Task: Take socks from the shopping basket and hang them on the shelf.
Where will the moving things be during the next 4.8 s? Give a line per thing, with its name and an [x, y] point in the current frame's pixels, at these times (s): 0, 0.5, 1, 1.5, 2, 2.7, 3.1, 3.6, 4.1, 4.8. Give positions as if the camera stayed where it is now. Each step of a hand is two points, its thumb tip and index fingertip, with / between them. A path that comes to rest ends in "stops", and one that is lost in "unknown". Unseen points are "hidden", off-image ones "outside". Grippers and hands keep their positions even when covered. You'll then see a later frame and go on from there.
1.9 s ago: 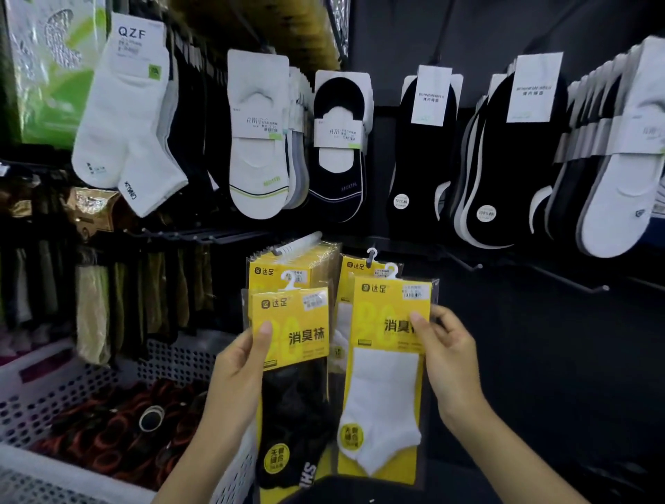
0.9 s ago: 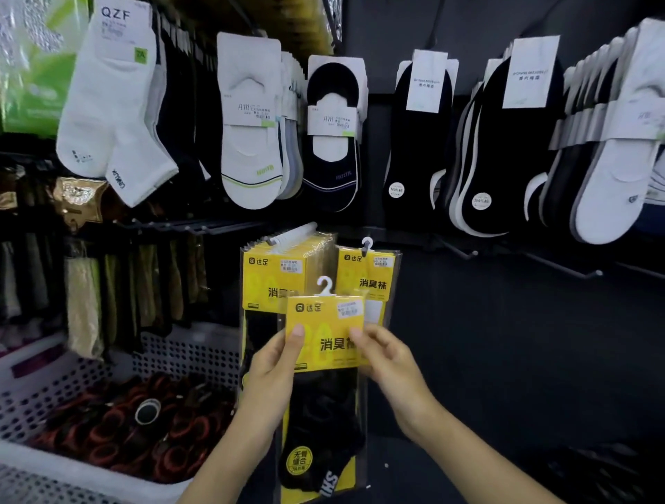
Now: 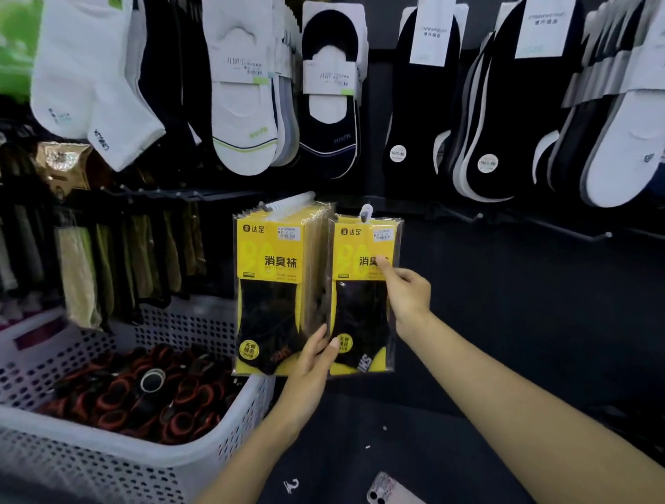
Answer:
black sock pack with white logo: [363, 296] [352, 260] [352, 260] [352, 260] [352, 260] [352, 260] [352, 260] [352, 260] [352, 260] hidden
plain black sock pack: hidden outside outside outside outside outside outside [440, 465] [392, 319] [363, 276]
black sock pack with yellow logo: hidden hidden hidden hidden hidden hidden hidden hidden [295, 316] [279, 327]
left hand: [337, 337]/[330, 317] [362, 483]/[363, 482] outside outside outside outside outside [416, 407]/[409, 379] [271, 263]/[286, 265] [246, 273]/[262, 264]
right hand: [378, 256]/[377, 270] [426, 465]/[426, 468] outside outside outside outside outside [449, 404]/[457, 389] [416, 270]/[410, 261] [395, 263]/[406, 263]

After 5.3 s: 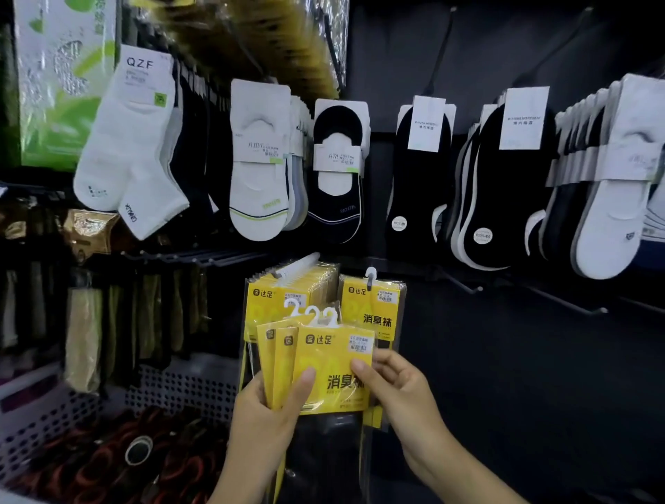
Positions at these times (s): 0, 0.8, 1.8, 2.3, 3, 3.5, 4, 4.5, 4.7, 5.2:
black sock pack with yellow logo: [327, 416] [343, 437] [386, 402] [366, 347] [370, 308] hidden hidden hidden hidden hidden
black sock pack with yellow logo: [285, 358] [301, 372] [289, 419] [279, 413] [360, 434] [378, 377] [368, 344] hidden hidden hidden
black sock pack with yellow logo: [266, 353] [277, 356] [244, 351] [226, 342] [295, 411] [275, 410] [305, 430] [379, 401] [372, 397] [390, 468]
left hand: [308, 373]/[307, 363] [319, 390]/[307, 375] [268, 355]/[279, 355] [260, 353]/[270, 350] [291, 364]/[304, 362] [259, 352]/[275, 343] [298, 367]/[308, 355] [337, 392]/[340, 355] [336, 398]/[332, 359] [343, 460]/[326, 431]
right hand: [354, 365]/[350, 355] [360, 332]/[359, 334] [404, 313]/[399, 303] [391, 315]/[400, 318] [391, 348]/[382, 339] [386, 299]/[384, 297] [375, 352]/[363, 352] [403, 332]/[395, 327] [389, 323]/[383, 322] [397, 396]/[409, 390]

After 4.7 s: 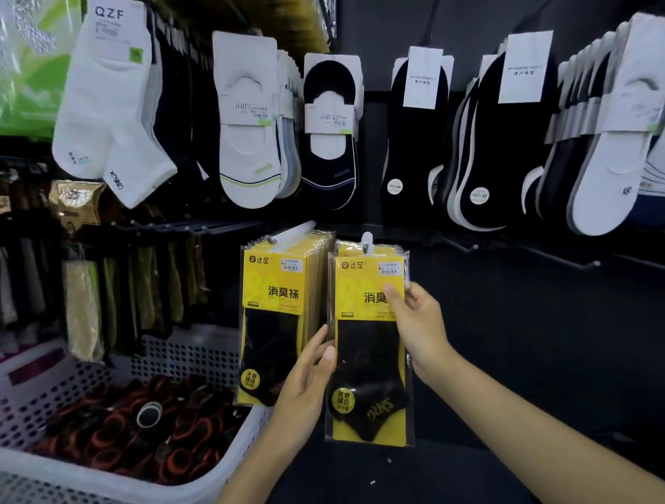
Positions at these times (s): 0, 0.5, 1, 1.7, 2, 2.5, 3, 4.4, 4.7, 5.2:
black sock pack with yellow logo: [370, 348] [388, 416] [388, 416] [388, 416] [388, 416] [388, 416] [388, 416] hidden hidden hidden
plain black sock pack: hidden hidden outside outside outside outside outside [367, 338] [365, 309] [367, 282]
black sock pack with red logo: hidden hidden hidden hidden hidden hidden hidden [278, 363] [294, 385] [328, 414]
grey sock pack: hidden hidden hidden hidden hidden hidden hidden [223, 362] [238, 378] [276, 390]
left hand: [335, 354]/[331, 319] [344, 412]/[327, 388] outside outside outside outside outside [241, 307]/[244, 293] [252, 314]/[257, 304] [302, 337]/[296, 324]
right hand: [387, 283]/[380, 282] [394, 353]/[406, 348] outside outside outside outside outside [377, 283]/[372, 281] [380, 279]/[383, 291] [341, 342]/[341, 332]

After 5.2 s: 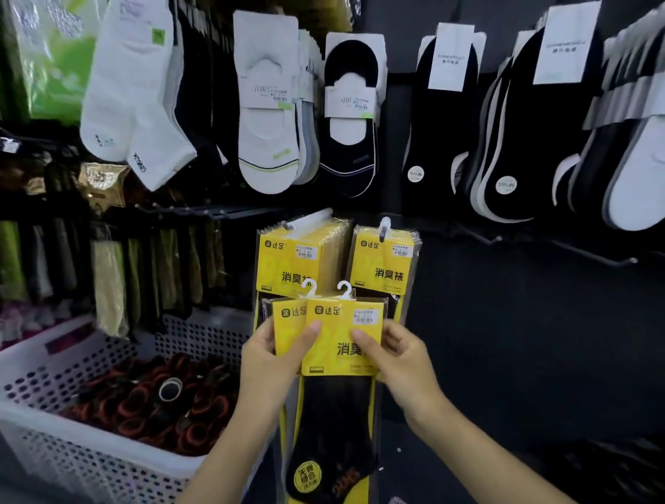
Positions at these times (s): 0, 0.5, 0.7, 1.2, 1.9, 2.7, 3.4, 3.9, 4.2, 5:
black sock pack with red logo: [338, 400] [393, 341] [382, 335] [378, 294] hidden hidden hidden hidden hidden hidden
grey sock pack: [288, 374] [297, 376] [289, 373] [305, 382] [403, 337] [377, 271] stops
left hand: [314, 324]/[309, 311] [274, 307]/[285, 292] [266, 306]/[277, 293] [285, 314]/[296, 300] [360, 353]/[362, 324] outside/[359, 499] outside outside outside outside/[398, 497]
right hand: [353, 331]/[353, 321] [414, 273]/[411, 269] [398, 269]/[394, 264] [406, 308]/[411, 313] [417, 290]/[410, 289] [436, 449]/[435, 448] outside outside outside outside

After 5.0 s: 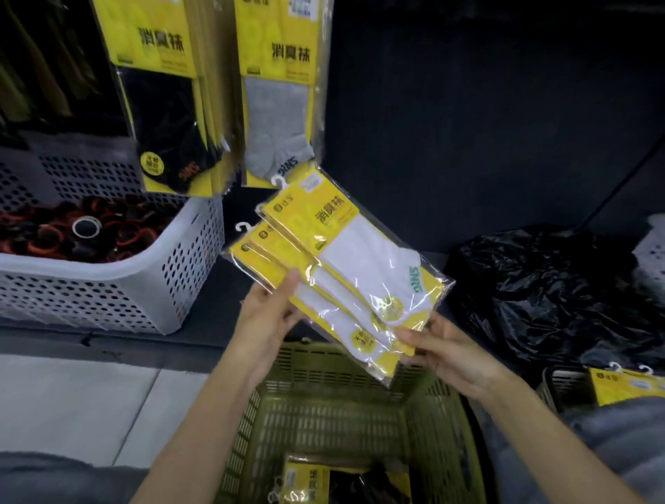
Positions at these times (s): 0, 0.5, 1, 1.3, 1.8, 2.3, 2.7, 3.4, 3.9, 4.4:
white sock pack with green logo: [355, 249] [321, 156] [243, 113] [219, 18] [220, 24] outside outside hidden hidden hidden
white sock pack: [327, 288] [279, 211] [222, 181] [159, 136] [149, 138] [186, 165] [262, 169] [278, 96] [281, 70] hidden
white sock pack with green logo: [310, 309] [256, 221] [181, 184] [100, 137] [98, 141] [135, 155] [206, 190] [179, 184] [219, 203] [306, 136]
left hand: [302, 275]/[301, 263] [308, 204]/[297, 175] [192, 138]/[219, 144] [132, 116]/[141, 163] [106, 105]/[112, 154] [160, 126]/[161, 163] [168, 123]/[184, 185] [116, 107]/[142, 166] [180, 131]/[194, 165] [243, 150]/[249, 136]
right hand: [391, 342]/[390, 316] [389, 231]/[391, 204] [313, 151]/[312, 145] [325, 79]/[314, 81] [302, 67]/[300, 75] [298, 121]/[286, 127] [286, 112]/[276, 114] [299, 48]/[298, 62] [262, 139]/[251, 151] [313, 73]/[310, 71]

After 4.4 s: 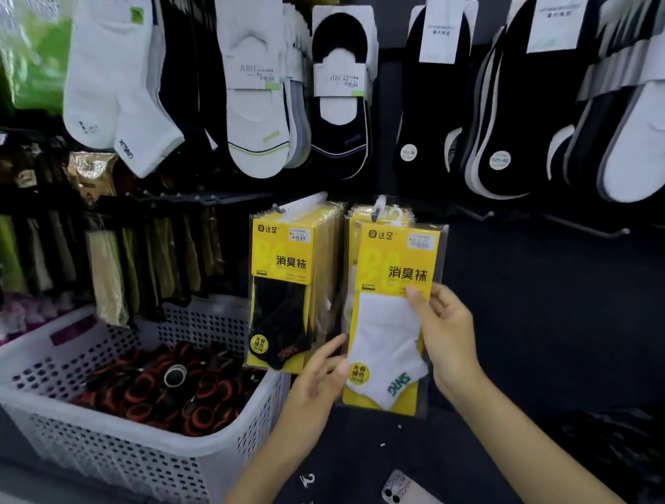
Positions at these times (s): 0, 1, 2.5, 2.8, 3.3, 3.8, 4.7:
white sock pack with green logo: [390, 317] [379, 313] hidden [360, 231] stops
black sock pack with red logo: hidden hidden outside outside outside [419, 411] [390, 321]
left hand: [358, 366]/[350, 333] [338, 351]/[339, 321] outside outside outside [407, 401]/[398, 388] [268, 309]/[256, 352]
right hand: [408, 287]/[404, 283] [388, 274]/[387, 273] outside outside outside [489, 447]/[491, 408] [410, 270]/[396, 268]

